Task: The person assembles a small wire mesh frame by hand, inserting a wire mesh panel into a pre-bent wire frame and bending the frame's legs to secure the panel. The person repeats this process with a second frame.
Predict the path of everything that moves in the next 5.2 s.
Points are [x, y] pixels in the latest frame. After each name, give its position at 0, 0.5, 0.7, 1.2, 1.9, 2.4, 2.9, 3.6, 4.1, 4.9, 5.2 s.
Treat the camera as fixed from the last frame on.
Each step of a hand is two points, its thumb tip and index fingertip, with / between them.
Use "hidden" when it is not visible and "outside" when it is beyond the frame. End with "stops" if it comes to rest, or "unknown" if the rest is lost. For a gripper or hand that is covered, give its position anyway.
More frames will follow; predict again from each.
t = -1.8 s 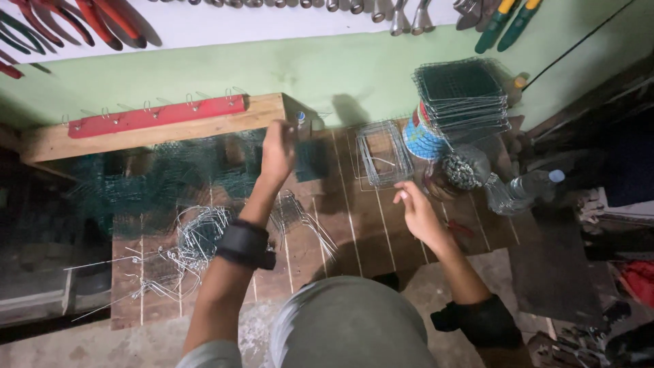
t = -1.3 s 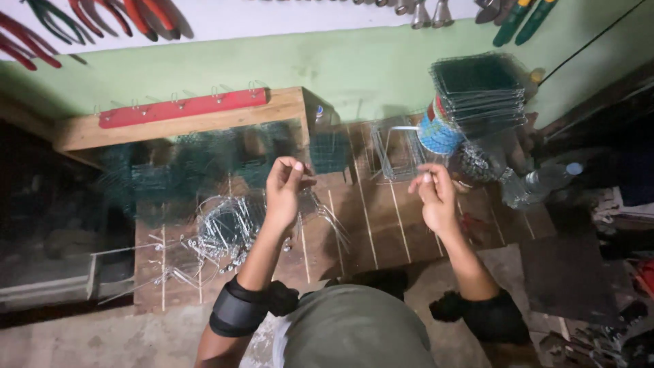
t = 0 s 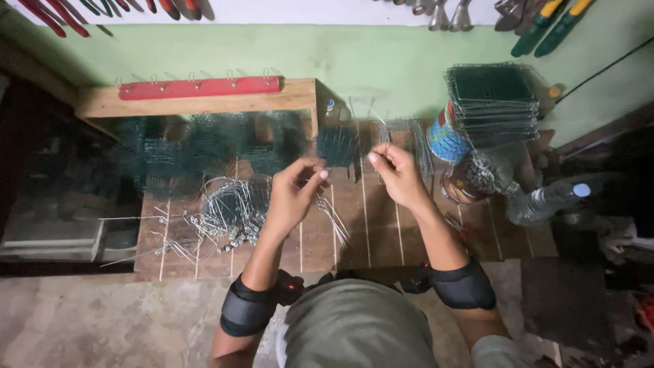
bent silver wire frame: [366, 145] [370, 131] [368, 124] [362, 121] [346, 113] [341, 122] [339, 127] [344, 120] [343, 116] [322, 129] [305, 134]
small green wire mesh panel: [345, 155] [351, 134] [357, 127] [356, 126] [347, 106] [342, 114] [339, 121] [345, 113] [343, 110] [322, 123] [306, 128]
left hand: [326, 173]/[323, 166] [325, 139]/[326, 142] [333, 137]/[334, 139] [334, 140]/[332, 146] [330, 123]/[321, 123] [321, 130]/[314, 130] [318, 133]/[311, 134] [331, 134]/[323, 128] [329, 131]/[321, 126] [292, 135]/[296, 130] [272, 135]/[275, 130]
right hand: [371, 157]/[371, 159] [393, 131]/[375, 130] [390, 123]/[372, 124] [383, 120]/[369, 117] [366, 126]/[366, 108] [369, 131]/[363, 119] [370, 139]/[365, 125] [367, 135]/[363, 119] [361, 129]/[362, 118] [356, 133]/[350, 129] [340, 135]/[335, 138]

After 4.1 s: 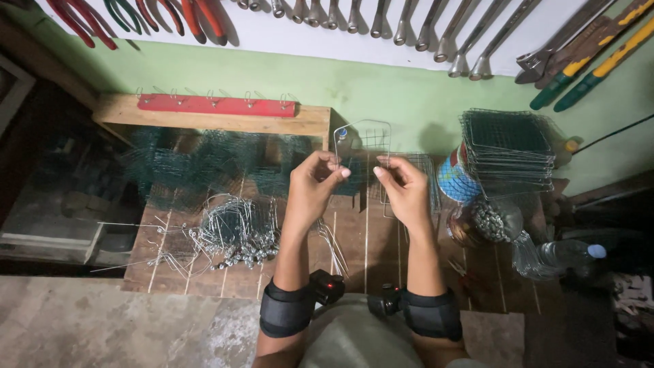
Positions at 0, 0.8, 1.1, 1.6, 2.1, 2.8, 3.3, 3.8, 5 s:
bent silver wire frame: [362, 157] [339, 168] [321, 172] [294, 169] [304, 176] [304, 172] [297, 167] [292, 172] [307, 183]
small green wire mesh panel: [362, 151] [339, 163] [323, 166] [297, 163] [304, 170] [305, 167] [296, 164] [292, 167] [306, 178]
left hand: [346, 171]/[338, 165] [309, 172]/[313, 168] [288, 170]/[292, 165] [265, 171]/[268, 163] [275, 178]/[275, 168] [268, 175]/[272, 167] [265, 182]/[270, 166] [259, 183]/[262, 170] [269, 197]/[277, 181]
right hand: [378, 171]/[380, 161] [373, 176]/[367, 171] [356, 176]/[350, 178] [337, 179]/[329, 170] [323, 187]/[326, 174] [321, 183]/[329, 172] [316, 181]/[326, 171] [314, 184]/[323, 182] [331, 189]/[334, 185]

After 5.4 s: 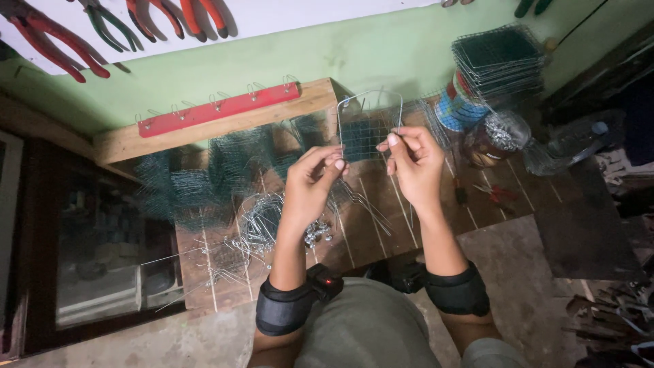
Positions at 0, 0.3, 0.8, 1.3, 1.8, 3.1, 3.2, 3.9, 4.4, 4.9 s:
bent silver wire frame: [369, 137] [375, 134] [394, 116] [393, 97] [387, 99] [396, 68] [397, 68] [405, 69] [417, 63] [419, 67]
small green wire mesh panel: [368, 133] [373, 127] [394, 109] [393, 90] [386, 91] [393, 58] [394, 59] [404, 58] [413, 51] [416, 56]
left hand: [341, 163]/[343, 150] [345, 158]/[347, 145] [361, 143]/[363, 133] [363, 128]/[365, 119] [374, 145]/[388, 119] [369, 100]/[350, 68] [371, 103]/[354, 68] [379, 112]/[376, 79] [392, 100]/[382, 93] [393, 104]/[388, 102]
right hand: [393, 138]/[394, 134] [398, 131]/[396, 125] [421, 116]/[414, 113] [423, 92]/[416, 92] [414, 95]/[407, 95] [422, 61]/[418, 61] [422, 62]/[419, 63] [431, 63]/[427, 65] [439, 58]/[438, 60] [442, 64]/[440, 66]

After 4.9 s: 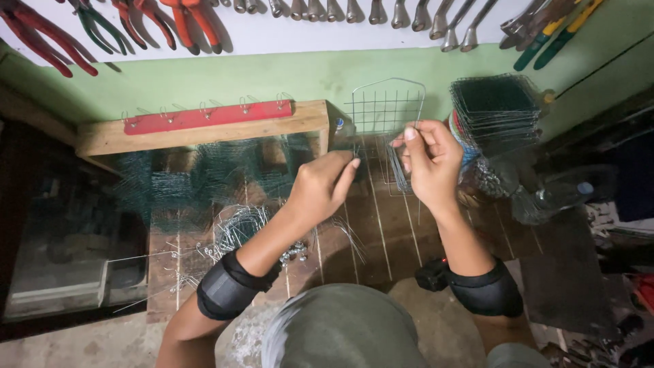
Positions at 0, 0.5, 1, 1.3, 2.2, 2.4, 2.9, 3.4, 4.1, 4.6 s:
bent silver wire frame: [386, 132] [386, 139] [359, 147] [357, 152] [346, 161] [343, 161] [338, 156] [339, 158] stops
small green wire mesh panel: [384, 121] [385, 129] [360, 136] [357, 142] [346, 151] [345, 150] [339, 148] [340, 152] stops
left hand: [355, 164]/[352, 160] [352, 175]/[359, 165] [345, 162]/[341, 146] [347, 169]/[330, 129] [339, 179]/[310, 121] [336, 178]/[305, 119] [331, 175]/[299, 121] [334, 177]/[303, 125] [334, 178]/[297, 122] [330, 176]/[296, 121]
right hand: [410, 131]/[408, 132] [410, 139]/[406, 138] [393, 169]/[389, 151] [388, 178]/[389, 158] [379, 186]/[373, 170] [378, 192]/[372, 169] [377, 189]/[372, 178] [374, 187]/[367, 182] [371, 189]/[365, 183] [369, 189]/[361, 187]

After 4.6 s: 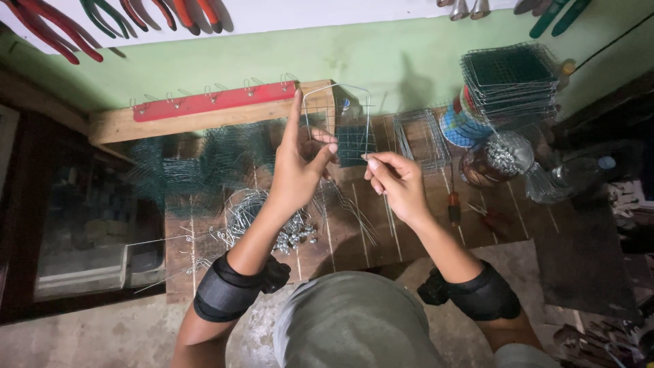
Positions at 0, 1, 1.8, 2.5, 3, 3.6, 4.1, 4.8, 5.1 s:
bent silver wire frame: [337, 133] [351, 158] [338, 144] [329, 137] [332, 145] [333, 149] [329, 166] [321, 171] [336, 159]
small green wire mesh panel: [338, 127] [352, 149] [338, 138] [330, 132] [333, 140] [334, 144] [330, 159] [322, 163] [336, 150]
left hand: [331, 148]/[294, 91] [342, 164]/[330, 102] [336, 155]/[331, 118] [325, 152]/[293, 98] [327, 159]/[302, 102] [326, 165]/[302, 111] [310, 160]/[313, 144] [304, 161]/[307, 145] [314, 149]/[324, 133]
right hand: [372, 162]/[364, 160] [378, 176]/[373, 183] [369, 172]/[363, 174] [356, 163]/[360, 156] [362, 172]/[359, 177] [365, 170]/[356, 162] [360, 181]/[353, 176] [357, 181]/[346, 182] [373, 165]/[361, 168]

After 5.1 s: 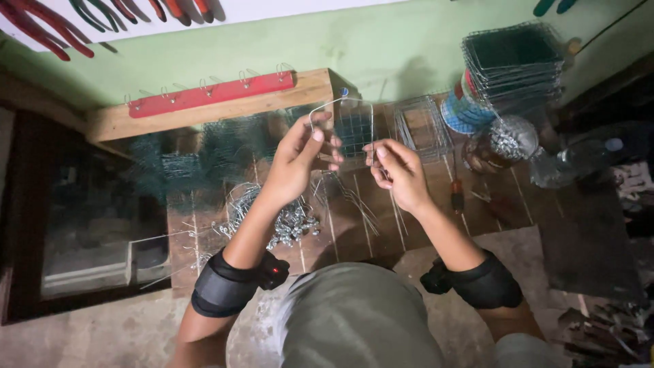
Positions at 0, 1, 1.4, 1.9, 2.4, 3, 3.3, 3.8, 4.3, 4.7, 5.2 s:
bent silver wire frame: [342, 144] [385, 126] [393, 111] [394, 107] [384, 108] [387, 118] stops
small green wire mesh panel: [342, 135] [384, 117] [393, 102] [394, 99] [383, 99] [386, 107] stops
left hand: [320, 134]/[329, 117] [365, 120]/[365, 111] [368, 105]/[373, 97] [374, 103]/[375, 89] [367, 101]/[366, 92] [371, 109]/[366, 100] [373, 110]/[367, 99] [366, 110]/[368, 98] [366, 110]/[370, 99] [365, 108]/[369, 97] [362, 105]/[367, 98]
right hand: [381, 149]/[368, 152] [416, 125]/[398, 121] [428, 110]/[417, 113] [424, 114]/[418, 99] [418, 113]/[407, 114] [417, 96]/[413, 95] [418, 93]/[411, 91] [416, 98]/[410, 98] [420, 93]/[414, 95] [424, 96]/[423, 98] [423, 106]/[412, 99]

